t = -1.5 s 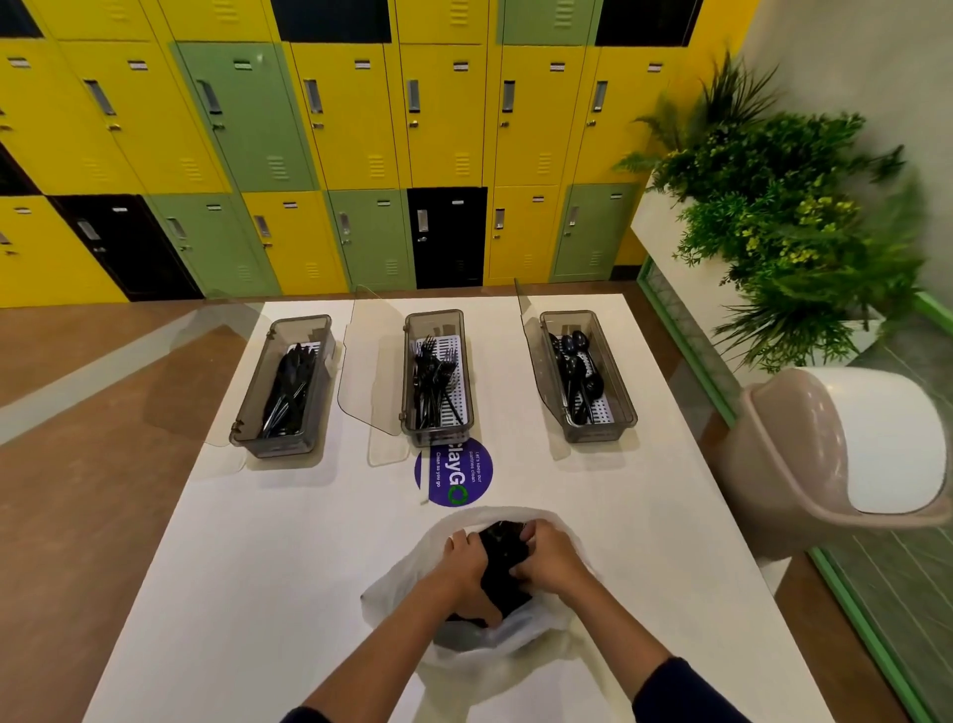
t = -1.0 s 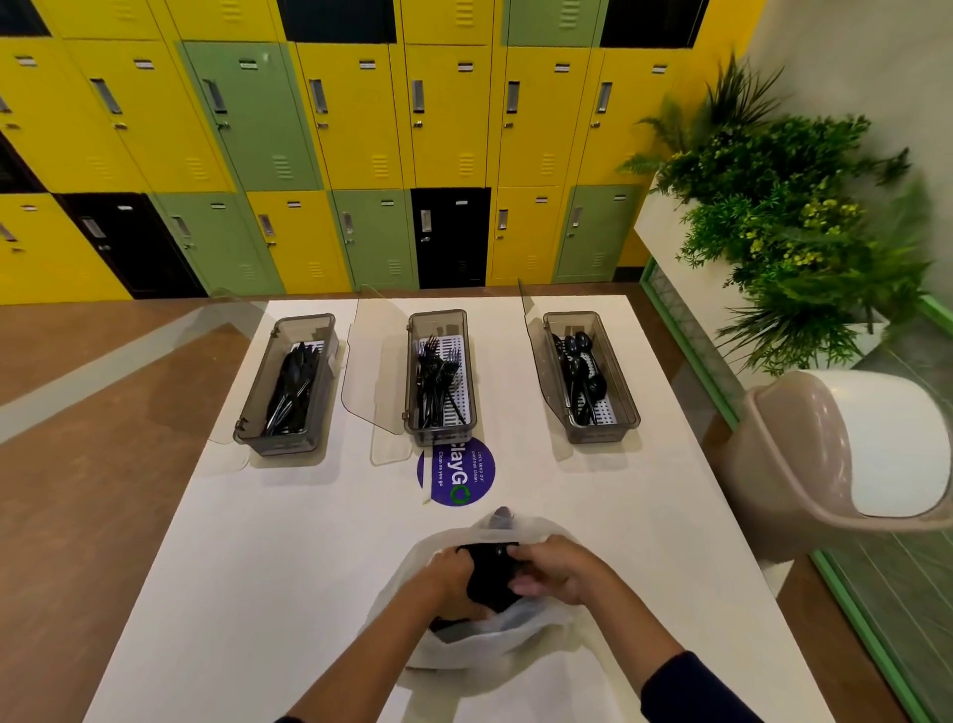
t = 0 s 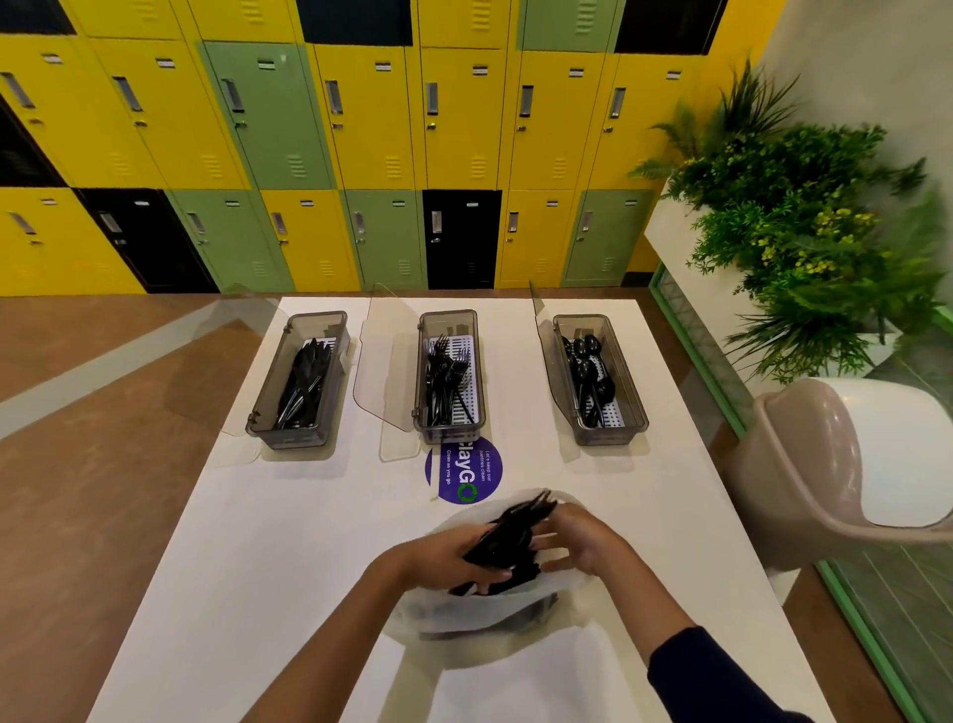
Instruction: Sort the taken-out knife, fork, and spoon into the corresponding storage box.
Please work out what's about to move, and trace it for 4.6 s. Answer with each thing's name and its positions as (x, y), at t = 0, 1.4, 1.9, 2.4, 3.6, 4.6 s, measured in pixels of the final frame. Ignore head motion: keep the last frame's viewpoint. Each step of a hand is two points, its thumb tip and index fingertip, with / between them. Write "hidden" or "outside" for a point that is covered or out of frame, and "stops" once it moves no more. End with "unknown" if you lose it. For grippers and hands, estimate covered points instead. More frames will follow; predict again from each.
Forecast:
bunch of black plastic spoons and forks: (503, 540) (483, 445) (483, 438) (466, 431) (410, 413) (409, 414)
black plastic fork: hidden (501, 408) (560, 437) (548, 438) (463, 380) hidden
left hand: (507, 573)/(519, 554) (516, 453)/(506, 450) (514, 442)/(500, 451) (469, 413)/(492, 445) (409, 404)/(432, 432) (407, 399)/(430, 428)
right hand: (529, 515)/(520, 520) (512, 379)/(511, 391) (512, 392)/(523, 412) (503, 386)/(497, 403) (427, 348)/(428, 358) (417, 353)/(413, 367)

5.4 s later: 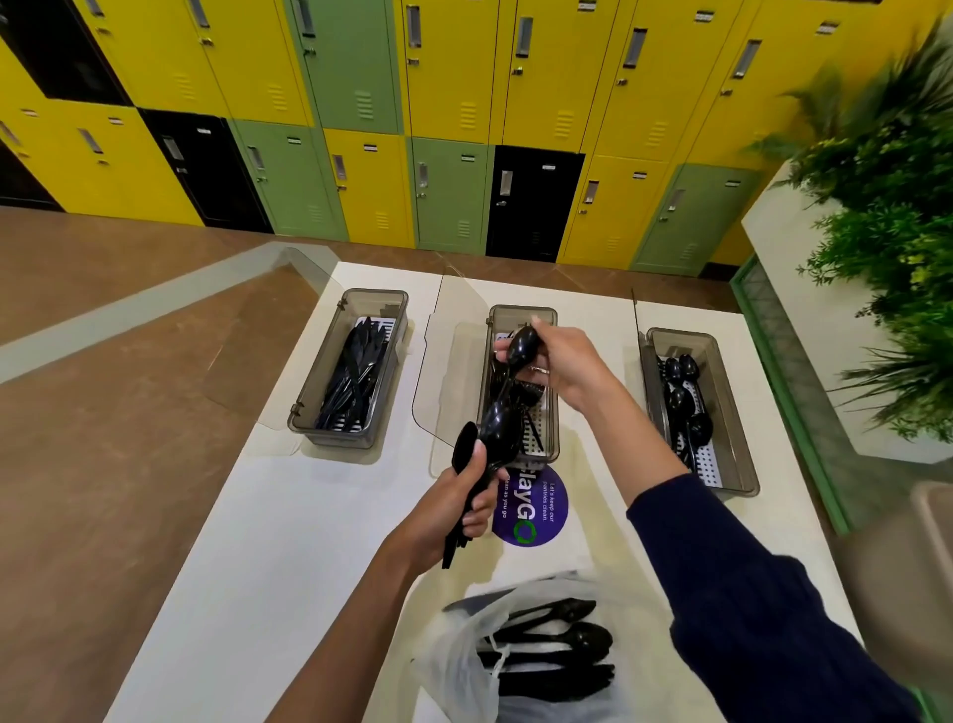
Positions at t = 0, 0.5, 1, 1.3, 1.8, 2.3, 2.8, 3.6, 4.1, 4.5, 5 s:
bunch of black plastic spoons and forks: (484, 459) (485, 459) (490, 459) (493, 463) (495, 467) (477, 461) (474, 459) (530, 478) (554, 501) (575, 508) (592, 505)
small bunch of black plastic spoons: (518, 361) (503, 366) (521, 369) (524, 374) (534, 383) (546, 337) (518, 369) (658, 431) (648, 517) (691, 522) (688, 506)
left hand: (485, 441)/(507, 480) (494, 429)/(504, 486) (499, 436)/(507, 467) (501, 443)/(502, 477) (504, 444)/(501, 500) (480, 452)/(494, 490) (476, 450)/(490, 485) (543, 488)/(543, 476) (575, 507)/(572, 494) (591, 502)/(600, 552) (608, 501)/(621, 541)
right hand: (534, 316)/(508, 338) (511, 338)/(487, 358) (541, 313)/(491, 352) (541, 322)/(494, 362) (504, 350)/(478, 366) (586, 263)/(544, 286) (517, 321)/(501, 327) (644, 373)/(635, 378) (609, 466)/(602, 468) (648, 445)/(647, 468) (621, 466)/(621, 471)

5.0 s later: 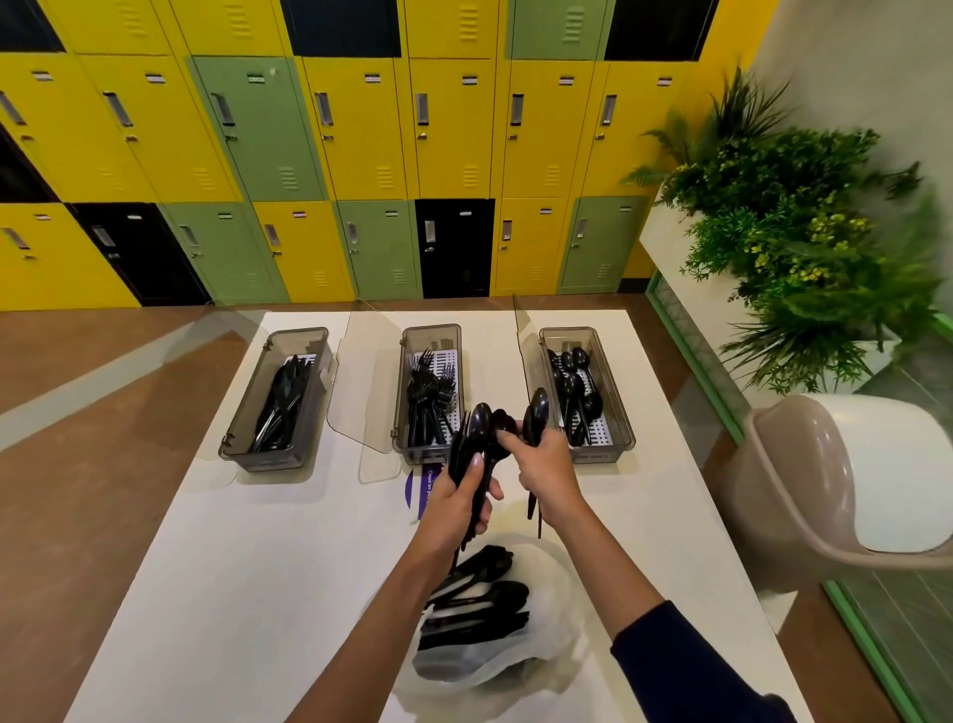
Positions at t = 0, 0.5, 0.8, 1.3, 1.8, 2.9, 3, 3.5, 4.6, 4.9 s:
bunch of black plastic spoons and forks: (471, 459) (479, 446) (486, 444) (490, 448) (495, 442) (477, 435) (478, 437) (484, 445) (428, 385) hidden
small bunch of black plastic spoons: (535, 440) (541, 438) (544, 434) (538, 423) (539, 414) (576, 384) (576, 386) (576, 386) hidden hidden
left hand: (483, 453)/(498, 484) (491, 443)/(500, 455) (498, 441)/(511, 459) (502, 439)/(514, 450) (505, 434)/(515, 438) (490, 409)/(489, 439) (475, 407)/(489, 432) (482, 417)/(499, 447) (440, 399)/(428, 381) (446, 395)/(444, 376)
right hand: (497, 428)/(497, 432) (505, 423)/(504, 429) (503, 415)/(511, 430) (495, 409)/(502, 421) (498, 404)/(505, 423) (566, 369)/(589, 372) (568, 358)/(584, 354) (487, 410)/(492, 410) (602, 373)/(597, 362) (594, 365)/(588, 359)

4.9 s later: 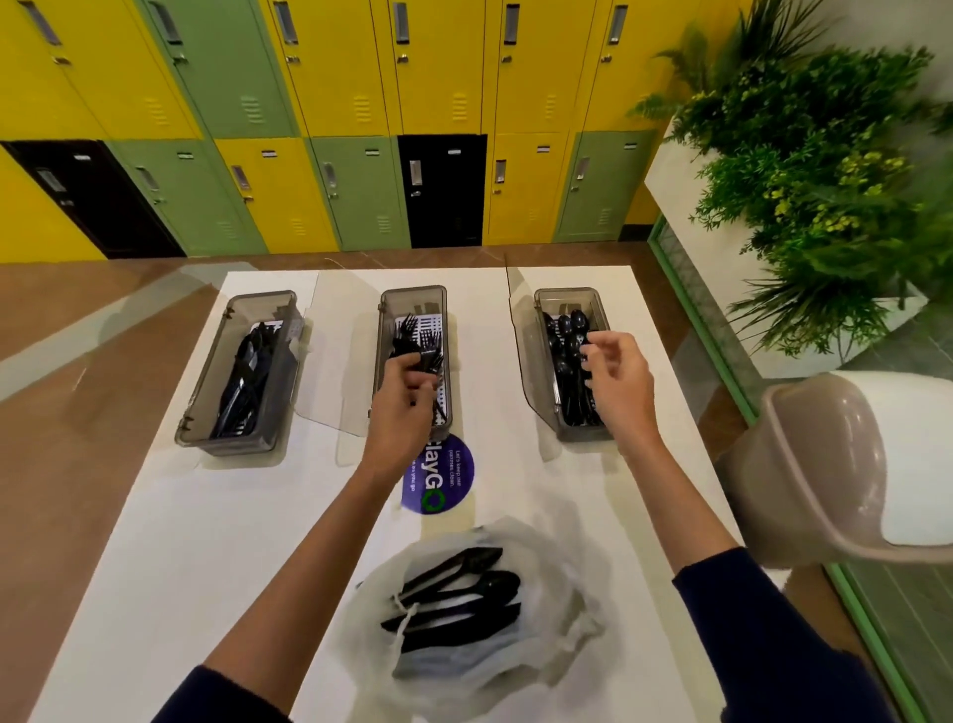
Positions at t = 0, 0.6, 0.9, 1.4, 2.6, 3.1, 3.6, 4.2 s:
white plastic bag: (469, 611) (450, 602) (457, 602) (461, 611) (453, 577) (452, 574) (466, 595) (466, 595)
bunch of black plastic knives and forks: hidden (465, 594) (468, 600) (474, 609) (457, 573) (458, 568) (444, 553) (433, 571)
left hand: (425, 381)/(422, 357) (451, 607)/(446, 558) (488, 652)/(443, 564) (479, 667)/(470, 592) (412, 587)/(431, 551) (436, 589)/(444, 547) (478, 529)/(481, 558) (473, 532)/(499, 549)
right hand: (596, 344)/(589, 336) (505, 627)/(504, 630) (487, 639)/(496, 618) (490, 619)/(502, 625) (505, 585)/(514, 550) (504, 633)/(496, 538) (481, 601)/(485, 583) (475, 462)/(473, 490)

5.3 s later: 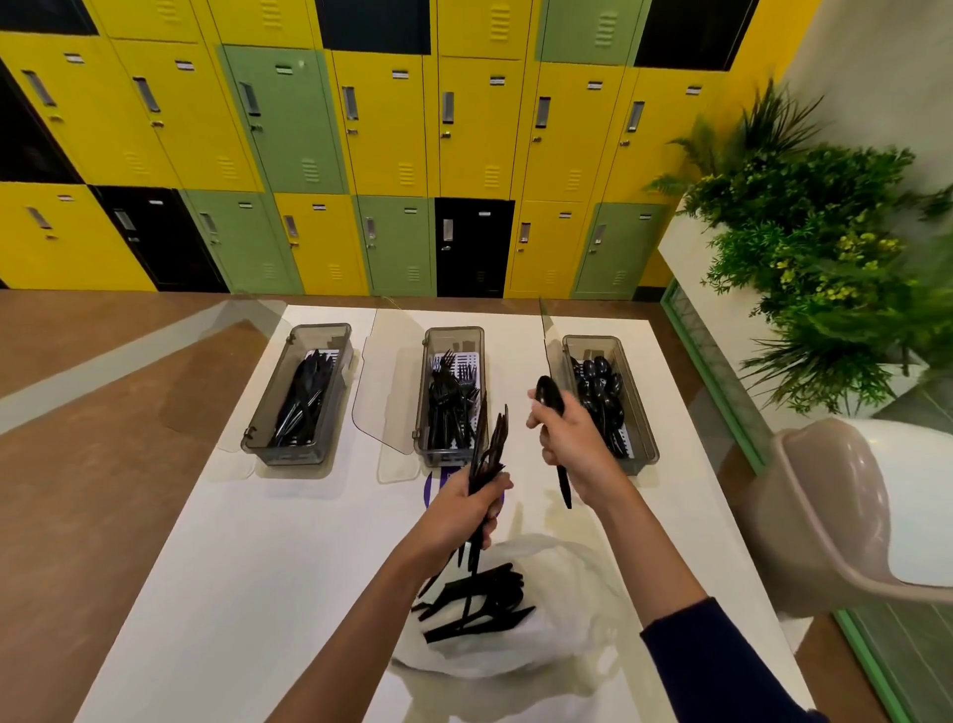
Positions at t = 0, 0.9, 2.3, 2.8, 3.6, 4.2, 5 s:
bunch of black plastic knives and forks: (479, 484) (469, 472) (285, 489) (222, 469) (196, 438) (203, 439) (310, 450)
black plastic spoon: (557, 432) (583, 395) hidden hidden hidden hidden hidden
small bunch of black plastic knives: hidden hidden (358, 423) (299, 377) (258, 383) (258, 383) hidden
small bunch of black plastic forks: hidden hidden hidden hidden (258, 477) (275, 459) (382, 436)
left hand: (510, 478)/(505, 492) (495, 435)/(519, 449) (337, 465)/(343, 461) (272, 440)/(280, 454) (214, 412)/(239, 403) (223, 417)/(250, 393) (344, 428)/(374, 429)
right hand: (533, 405)/(525, 398) (579, 362)/(576, 352) (366, 424)/(351, 423) (299, 374)/(295, 370) (237, 470)/(267, 466) (263, 456)/(267, 468) (376, 437)/(380, 452)

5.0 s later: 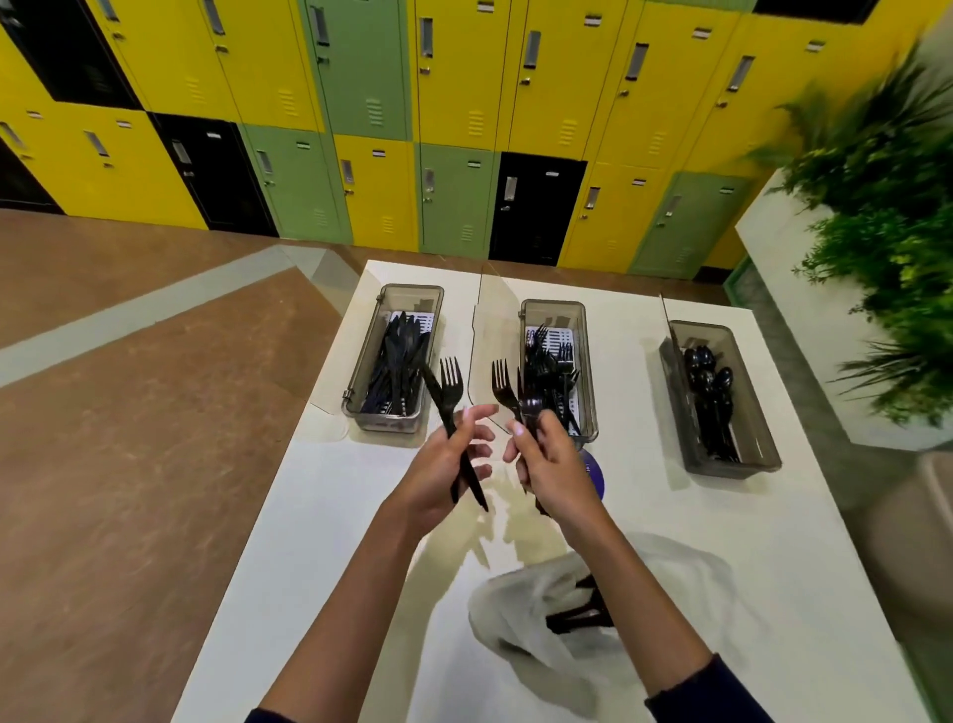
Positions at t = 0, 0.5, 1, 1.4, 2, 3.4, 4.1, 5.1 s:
white plastic bag: (581, 614) (581, 614) (581, 614) (581, 614) (581, 614) (581, 614) (583, 590) (575, 598)
bunch of black plastic knives and forks: (454, 432) (526, 443) (507, 419) (503, 418) (483, 383) (400, 368) hidden hidden
small bunch of black plastic forks: (520, 422) (564, 401) (573, 362) (554, 373) hidden hidden hidden hidden
small pile of black plastic cutlery: (581, 608) (581, 608) (581, 608) (581, 608) (581, 608) (581, 608) (603, 586) (593, 598)
left hand: (476, 408)/(502, 411) (536, 415)/(548, 438) (513, 407)/(532, 409) (504, 402)/(527, 403) (451, 403)/(483, 417) (480, 408)/(489, 419) (574, 596)/(562, 527) (584, 647)/(577, 554)
right hand: (513, 422)/(519, 440) (545, 388)/(543, 393) (570, 354)/(566, 357) (551, 357)/(547, 359) (482, 347)/(475, 348) (558, 379)/(547, 373) (627, 618)/(617, 577) (600, 612)/(604, 560)

